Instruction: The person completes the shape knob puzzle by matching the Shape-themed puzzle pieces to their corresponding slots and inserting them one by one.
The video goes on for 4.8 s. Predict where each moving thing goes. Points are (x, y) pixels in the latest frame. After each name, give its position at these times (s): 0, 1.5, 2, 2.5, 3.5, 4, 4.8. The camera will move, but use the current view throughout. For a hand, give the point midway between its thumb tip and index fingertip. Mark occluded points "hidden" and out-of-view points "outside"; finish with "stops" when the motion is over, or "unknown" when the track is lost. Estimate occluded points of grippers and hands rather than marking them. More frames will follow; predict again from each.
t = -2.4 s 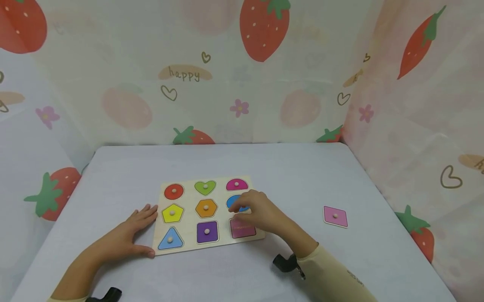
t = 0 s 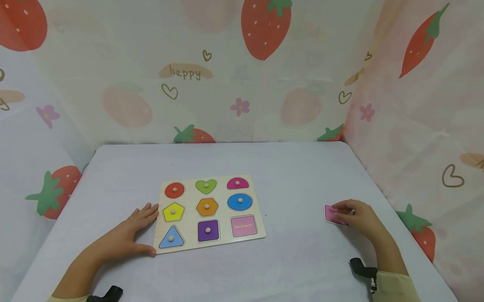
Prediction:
pink rectangle puzzle piece: (337, 215) (319, 185) (291, 179) (264, 187) (244, 214) (243, 222) (244, 225)
right hand: (323, 208) (310, 183) (284, 177) (258, 185) (240, 210) (239, 217) (238, 222)

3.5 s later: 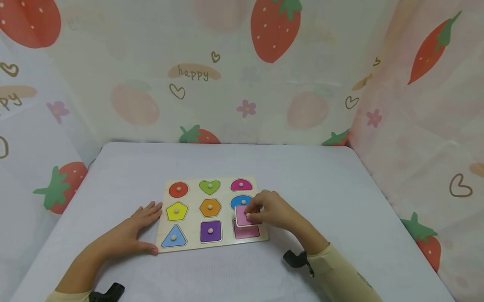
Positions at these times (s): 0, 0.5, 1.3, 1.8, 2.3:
pink rectangle puzzle piece: (247, 216) (246, 224) (246, 227) stops
right hand: (243, 212) (241, 219) (241, 223) (241, 223) (244, 221)

